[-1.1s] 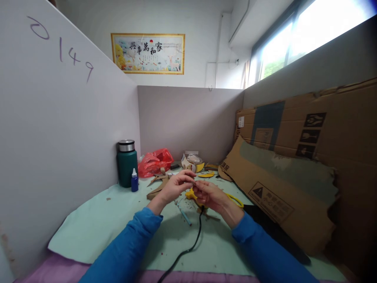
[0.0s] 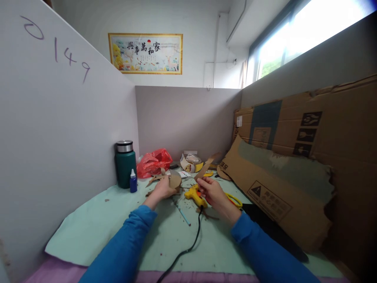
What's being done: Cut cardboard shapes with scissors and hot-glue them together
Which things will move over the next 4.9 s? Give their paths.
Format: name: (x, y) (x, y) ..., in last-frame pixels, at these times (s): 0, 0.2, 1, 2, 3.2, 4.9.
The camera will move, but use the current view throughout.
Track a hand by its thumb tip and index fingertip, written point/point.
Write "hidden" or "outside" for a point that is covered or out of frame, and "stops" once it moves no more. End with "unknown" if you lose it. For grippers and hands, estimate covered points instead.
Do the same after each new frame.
flat brown cardboard strip: (204, 168) (205, 167) (186, 180) (184, 178) (180, 189) (182, 188)
curved glued cardboard piece: (174, 182) (184, 174) (188, 172) (190, 169) (191, 171) (193, 172)
left hand: (179, 191)/(173, 177) (185, 184)/(180, 172) (190, 185)/(190, 176) (192, 187)/(191, 172) (195, 184)/(191, 167) (195, 185)/(194, 176)

